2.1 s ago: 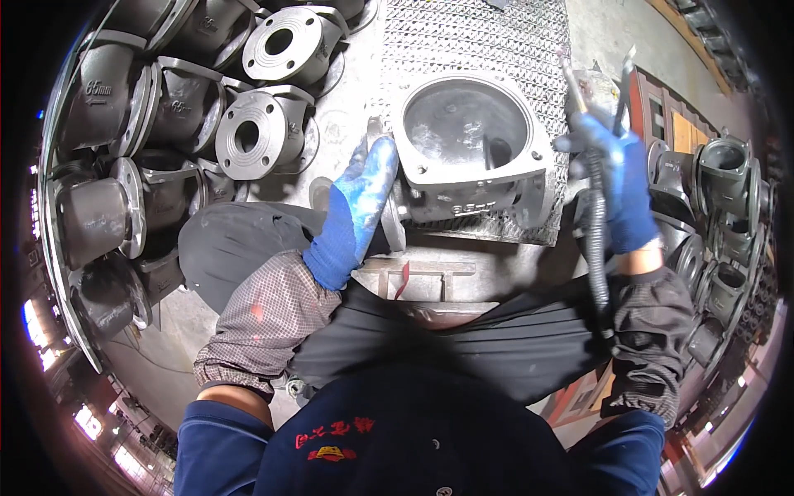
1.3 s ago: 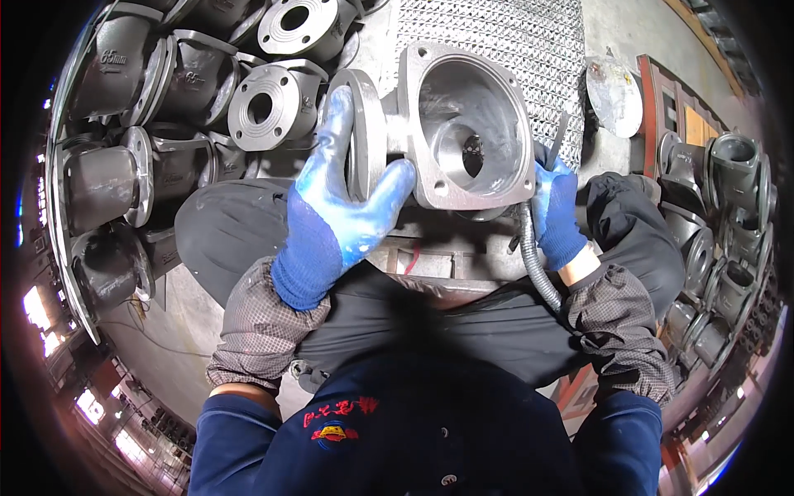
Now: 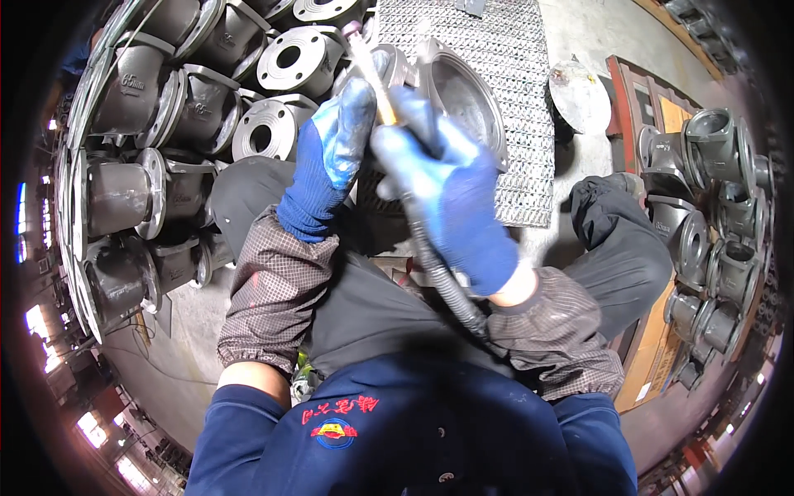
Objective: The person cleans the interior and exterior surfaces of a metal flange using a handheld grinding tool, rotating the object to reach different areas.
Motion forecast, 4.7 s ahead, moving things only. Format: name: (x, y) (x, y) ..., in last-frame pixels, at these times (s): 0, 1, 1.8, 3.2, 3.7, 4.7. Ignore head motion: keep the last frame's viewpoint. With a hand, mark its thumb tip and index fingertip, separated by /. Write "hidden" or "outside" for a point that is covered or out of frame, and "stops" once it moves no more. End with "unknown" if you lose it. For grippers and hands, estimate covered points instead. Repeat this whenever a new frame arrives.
gray flanged metal valve body: (440, 105) (419, 127) (425, 130) (426, 129) (427, 129) (432, 111)
pencil grinder with ribbed hose: (391, 122) (358, 142) (362, 145) (362, 148) (362, 147) (371, 152)
long flat metal scraper with black grip: (428, 105) (545, 110) (550, 88) (547, 82) (540, 63) hidden
left hand: (371, 91)/(379, 71) (358, 120)/(372, 85) (369, 121)/(377, 89) (368, 115)/(371, 89) (371, 117)/(376, 92) (370, 109)/(372, 71)
right hand: (398, 141)/(392, 115) (509, 113)/(482, 98) (489, 105)/(503, 98) (492, 102)/(496, 99) (489, 85)/(492, 84) (393, 186)/(399, 156)

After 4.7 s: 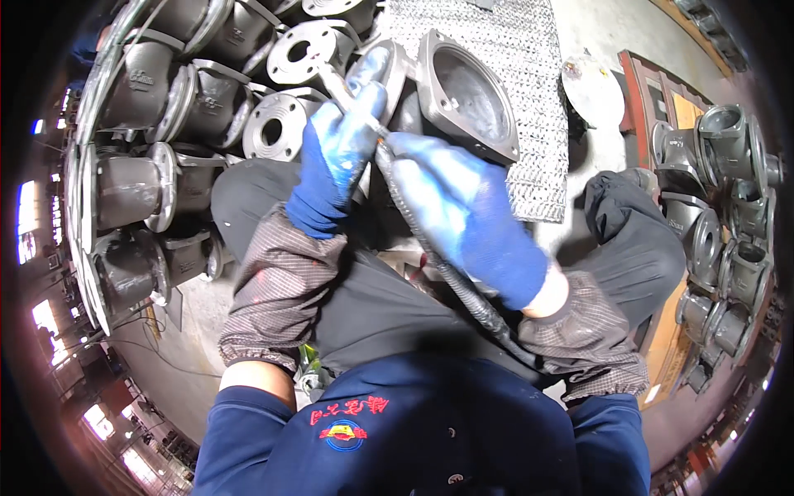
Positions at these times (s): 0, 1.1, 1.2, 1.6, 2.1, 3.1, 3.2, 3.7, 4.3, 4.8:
gray flanged metal valve body: (440, 102) (380, 116) (387, 113) (418, 89) (417, 132) (413, 94) (407, 107) (426, 132) (425, 138) (414, 139)
pencil grinder with ribbed hose: (380, 143) (480, 161) (486, 157) (508, 143) (525, 144) (502, 133) (497, 142) (522, 124) (516, 130) (509, 188)
long flat metal scraper with black grip: hidden (489, 111) (496, 102) (515, 118) (526, 126) (516, 100) (511, 107) (542, 119) (535, 109) (549, 197)
left hand: (378, 100)/(380, 63) (287, 93)/(314, 84) (290, 90)/(312, 81) (370, 95)/(353, 64) (315, 82)/(330, 69) (338, 80)/(332, 54) (316, 74)/(330, 61) (322, 78)/(339, 68) (350, 79)/(366, 75) (338, 80)/(361, 80)
right hand: (402, 176)/(408, 146) (468, 102)/(462, 96) (472, 93)/(465, 89) (500, 96)/(485, 93) (505, 109)/(490, 92) (497, 81)/(488, 73) (493, 88)/(483, 87) (518, 90)/(504, 90) (515, 95)/(498, 100) (515, 196)/(512, 159)

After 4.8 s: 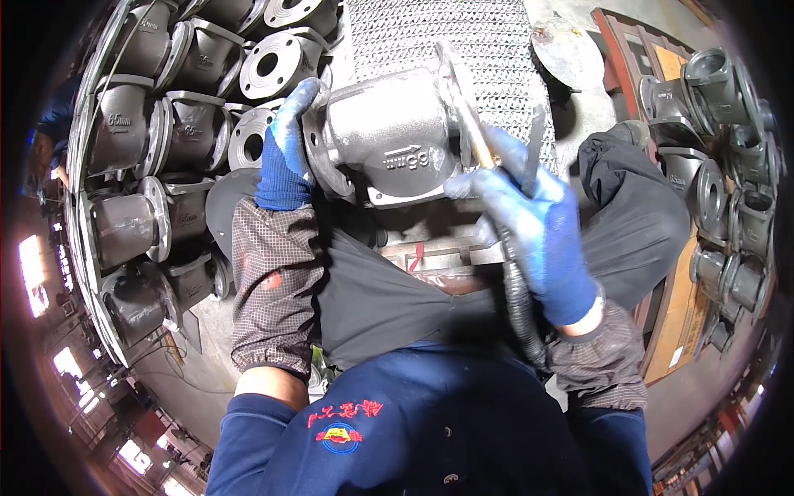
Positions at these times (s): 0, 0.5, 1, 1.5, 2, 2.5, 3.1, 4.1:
gray flanged metal valve body: (391, 129) (395, 125) (398, 125) (414, 99) (401, 125) (415, 117) (435, 109) (453, 106)
pencil grinder with ribbed hose: (488, 164) (479, 157) (478, 167) (337, 112) (314, 151) (338, 147) (361, 140) (372, 120)
long flat metal scraper with black grip: (531, 167) (509, 156) (508, 182) (501, 190) (492, 201) (514, 175) (517, 160) (513, 140)
left hand: (304, 84)/(330, 81) (312, 74)/(335, 71) (315, 85)/(323, 68) (271, 80)/(322, 64) (333, 126)/(314, 98) (358, 131)/(341, 105) (381, 125)/(366, 93) (385, 101)/(384, 78)
right hand: (493, 171)/(488, 134) (472, 158)/(476, 131) (476, 186)/(482, 150) (335, 116)/(334, 86) (454, 208)/(434, 212) (514, 187)/(517, 148) (511, 173)/(515, 139) (502, 161)/(510, 130)

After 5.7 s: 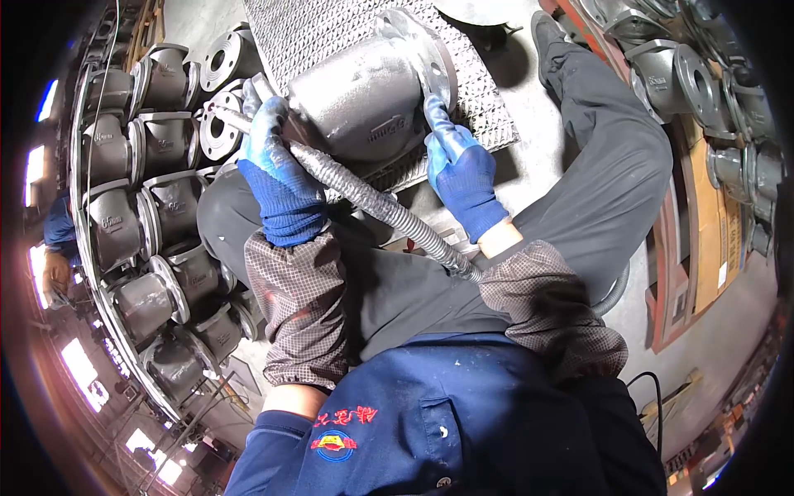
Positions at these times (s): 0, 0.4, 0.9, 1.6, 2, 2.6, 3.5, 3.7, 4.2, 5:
gray flanged metal valve body: (360, 97) (359, 97) (347, 106) (341, 107) (368, 109) (352, 112) (339, 138) (341, 133) (388, 115) (399, 104)
pencil grinder with ribbed hose: (288, 145) (290, 145) (278, 163) (353, 127) (492, 49) (468, 104) (427, 86) (434, 80) (501, 108) (518, 57)
long flat metal scraper with black grip: (434, 109) (443, 110) (420, 90) (380, 88) (506, 43) (453, 52) (439, 132) (437, 103) (498, 84) (545, 58)
left hand: (292, 119)/(280, 104) (291, 119)/(279, 106) (260, 131)/(266, 117) (290, 110)/(277, 83) (359, 56)/(348, 49) (265, 135)/(292, 120) (250, 134)/(267, 117) (245, 129)/(271, 110) (295, 81)/(302, 70) (445, 172)/(480, 112)
right hand: (436, 138)/(433, 107) (448, 137)/(441, 108) (421, 121)/(418, 77) (339, 130)/(330, 129) (482, 31)/(461, 23) (425, 57)/(422, 51) (396, 52)/(387, 61) (408, 48)/(403, 58) (472, 48)/(460, 58) (509, 47)/(501, 43)

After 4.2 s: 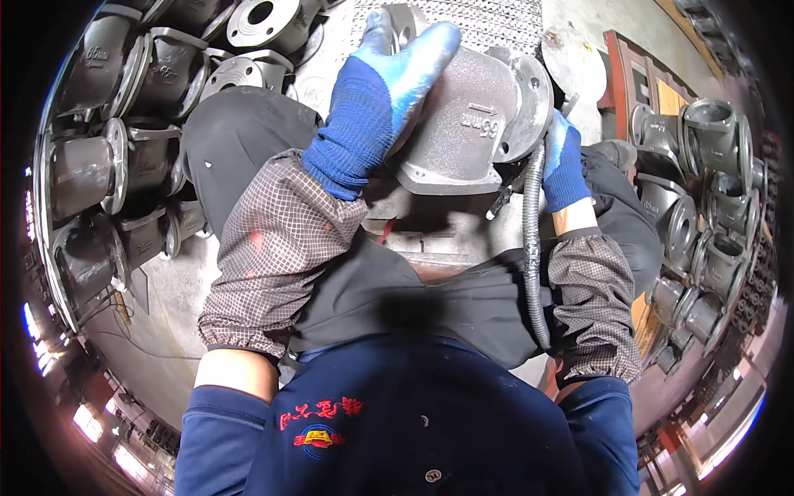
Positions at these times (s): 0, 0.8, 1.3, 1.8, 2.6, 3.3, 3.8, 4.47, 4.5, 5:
gray flanged metal valve body: (462, 114) (505, 122) (466, 116) (381, 109) (429, 108) (431, 106) (430, 105) (439, 105) stops
pencil grinder with ribbed hose: (536, 161) (566, 129) (542, 110) (473, 59) (530, 75) (467, 156) (458, 148) (400, 148) (392, 145) (410, 96)
long flat metal scraper with black grip: (546, 143) (602, 152) (574, 133) (518, 74) (551, 68) (463, 180) (448, 182) (387, 235) (385, 242) hidden
left hand: (450, 36)/(434, 24) (500, 198)/(555, 171) (401, 51)/(398, 53) (328, 78)/(330, 57) (356, 89)/(365, 70) (370, 135)/(367, 102) (367, 138)/(366, 110) (323, 240)/(324, 184) (319, 273)/(286, 209) (337, 159)/(381, 149)
right hand: (547, 103)/(529, 102) (586, 129)/(576, 118) (551, 110)/(539, 104) (469, 54)/(460, 40) (520, 56)/(521, 43) (409, 184)/(409, 145) (403, 194)/(412, 148) (352, 254)/(342, 236) (349, 262)/(336, 247) (369, 199)/(399, 203)

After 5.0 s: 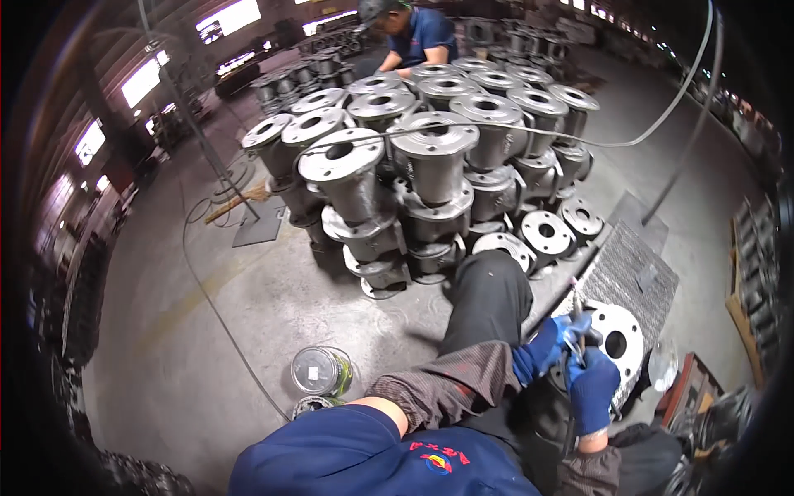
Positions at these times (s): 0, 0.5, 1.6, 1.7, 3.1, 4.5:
pencil grinder with ribbed hose: (577, 335) (536, 426) stops
long flat metal scraper with black grip: hidden hidden hidden hidden (592, 298) (591, 279)
gray flanged metal valve body: (504, 253) (504, 253) (504, 253) (504, 253) (500, 250) (544, 245)
left hand: (586, 325)/(594, 336) (583, 317)/(582, 306) unknown
right hand: (576, 353)/(585, 363) (660, 358)/(660, 353) unknown

